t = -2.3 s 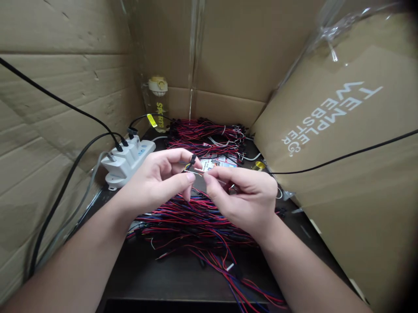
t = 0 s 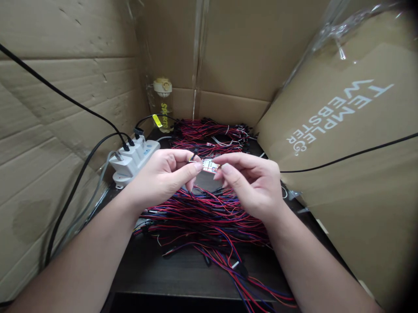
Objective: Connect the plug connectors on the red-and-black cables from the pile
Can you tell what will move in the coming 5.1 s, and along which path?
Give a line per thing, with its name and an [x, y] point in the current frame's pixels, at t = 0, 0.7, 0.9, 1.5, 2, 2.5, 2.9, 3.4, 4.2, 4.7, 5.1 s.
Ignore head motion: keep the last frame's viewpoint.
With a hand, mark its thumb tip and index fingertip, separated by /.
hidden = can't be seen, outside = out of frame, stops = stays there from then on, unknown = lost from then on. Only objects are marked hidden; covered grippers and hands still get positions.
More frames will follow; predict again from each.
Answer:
red-and-black cable harness with plugs: [206, 177] [201, 185] [206, 179] [205, 176] [206, 178] [202, 178] [203, 181] [204, 181] [195, 175] [211, 189] [259, 124]
left hand: [205, 165]/[199, 178] [200, 157]/[189, 175] [203, 160]/[196, 175] [209, 168]/[203, 178] [211, 176]/[205, 180] [202, 166]/[203, 172] [202, 165]/[194, 177] [201, 169]/[194, 181] [193, 150]/[195, 166] [190, 176]/[228, 147] [209, 194]/[207, 152]
right hand: [221, 166]/[212, 163] [221, 181]/[210, 191] [218, 170]/[209, 176] [209, 178]/[207, 186] [208, 179]/[214, 194] [206, 182]/[203, 180] [209, 175]/[208, 181] [208, 176]/[201, 182] [202, 182]/[201, 163] [193, 197]/[208, 207] outside/[287, 23]

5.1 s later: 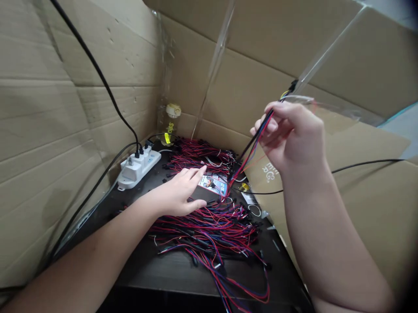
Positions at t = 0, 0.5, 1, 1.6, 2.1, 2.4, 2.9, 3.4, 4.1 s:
red-and-black cable harness with plugs: [246, 158] [214, 138] [204, 139] [203, 166] [201, 166] [199, 168] [200, 167] hidden hidden
left hand: [205, 201]/[206, 168] [202, 183]/[201, 171] [188, 170]/[184, 176] [179, 164]/[175, 163] [171, 166]/[169, 167] [168, 165]/[168, 162] [168, 171]/[164, 164] [174, 171]/[170, 163] [162, 183]/[174, 185]
right hand: [269, 99]/[261, 118] [246, 84]/[244, 96] [235, 120]/[236, 122] [237, 157]/[233, 160] [231, 161]/[228, 163] [230, 162]/[229, 165] [236, 163]/[236, 164] [236, 172]/[238, 170] [195, 214]/[196, 207]

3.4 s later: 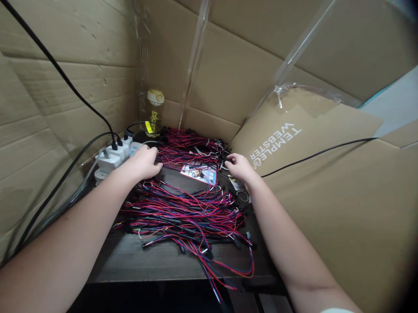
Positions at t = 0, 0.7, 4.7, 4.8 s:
left hand: [160, 163]/[156, 155] [146, 177]/[160, 178] unknown
right hand: [225, 161]/[226, 159] [183, 205]/[183, 198] [228, 195]/[228, 199] [228, 195]/[228, 199]

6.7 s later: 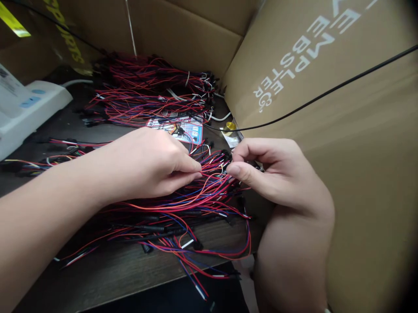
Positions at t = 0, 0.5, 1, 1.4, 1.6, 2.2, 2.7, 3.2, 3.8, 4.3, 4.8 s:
red-and-black cable harness with plugs: [210, 177] [211, 177] [198, 148] [202, 153] [202, 145] [178, 90] hidden [146, 16] [112, 69] [120, 122] [137, 168]
left hand: [195, 173]/[189, 184] [196, 174]/[188, 184] [179, 143]/[177, 152] [186, 154]/[182, 159] [187, 151]/[184, 156] [172, 175]/[181, 142] [152, 155]/[152, 156] [78, 92]/[72, 111] unknown
right hand: [219, 175]/[239, 178] [217, 181]/[239, 183] [217, 167]/[235, 183] [212, 156]/[211, 158] [232, 149]/[230, 149] unknown

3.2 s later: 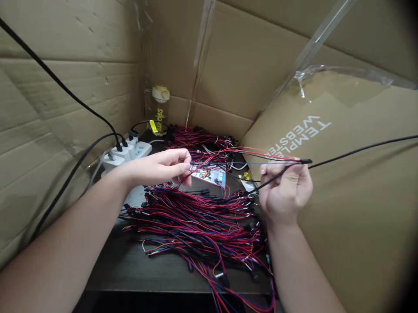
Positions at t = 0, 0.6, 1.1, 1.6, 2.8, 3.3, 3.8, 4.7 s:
red-and-black cable harness with plugs: [225, 152] [207, 161] [202, 177] [206, 199] [201, 197] [205, 198] [209, 203] [208, 197]
left hand: [196, 168]/[187, 172] [186, 175]/[202, 162] [201, 182]/[202, 172] [212, 188]/[213, 182] [178, 211]/[156, 218] [190, 220]/[168, 222] [189, 224]/[169, 222] [207, 198]/[201, 206]
right hand: [299, 163]/[280, 170] [269, 158]/[264, 163] [234, 173]/[232, 184] [197, 217]/[192, 215] [206, 199]/[203, 192] [209, 199]/[208, 196] [215, 206]/[214, 200] [206, 206]/[202, 203]

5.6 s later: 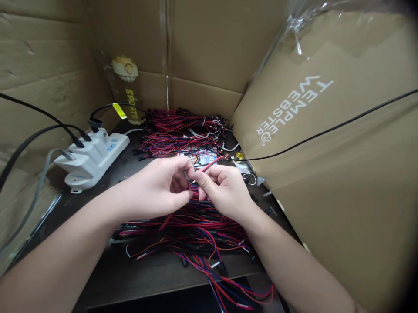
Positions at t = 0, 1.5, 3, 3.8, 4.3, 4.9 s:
red-and-black cable harness with plugs: [196, 176] [197, 170] [191, 166] [183, 175] [189, 180] [191, 188]
left hand: [192, 196]/[194, 185] [194, 177]/[195, 188] [165, 155]/[165, 164] [165, 181]/[164, 186] [187, 183]/[186, 192] [189, 194]/[185, 205]
right hand: [188, 175]/[196, 190] [194, 177]/[191, 176] [249, 140]/[235, 157] [200, 171]/[192, 171] [192, 184]/[180, 174] [199, 190]/[182, 187]

